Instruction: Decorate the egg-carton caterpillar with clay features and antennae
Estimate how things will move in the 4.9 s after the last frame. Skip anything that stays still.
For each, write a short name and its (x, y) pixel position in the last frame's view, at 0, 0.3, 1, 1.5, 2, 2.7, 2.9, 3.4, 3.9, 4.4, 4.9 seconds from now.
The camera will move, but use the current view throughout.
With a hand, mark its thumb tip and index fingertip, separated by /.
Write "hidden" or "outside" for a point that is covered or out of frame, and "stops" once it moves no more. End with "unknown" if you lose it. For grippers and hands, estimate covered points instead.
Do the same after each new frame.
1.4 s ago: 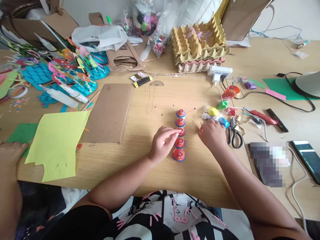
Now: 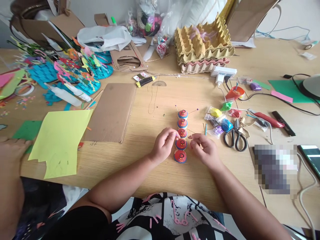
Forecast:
thin wooden stick: (192, 137) (194, 136) (189, 146) (191, 145) (188, 144) (188, 143) (188, 143) (183, 137) (184, 138) (186, 139) (187, 141)
left hand: (174, 131)/(178, 138) (181, 136)/(182, 139) (189, 147)/(186, 145) (188, 147)/(192, 145) (188, 148)/(190, 148) (187, 149)/(188, 148) (186, 148)/(188, 148) (180, 136)/(180, 137) (182, 137)/(186, 136) (183, 138)/(188, 139) (185, 139)/(186, 140)
right hand: (192, 141)/(189, 140) (193, 140)/(191, 141) (188, 149)/(185, 148) (186, 149)/(186, 152) (188, 147)/(186, 149) (189, 148)/(188, 150) (189, 147)/(187, 149) (199, 143)/(200, 150) (201, 141)/(203, 151) (195, 142)/(195, 150) (193, 143)/(193, 151)

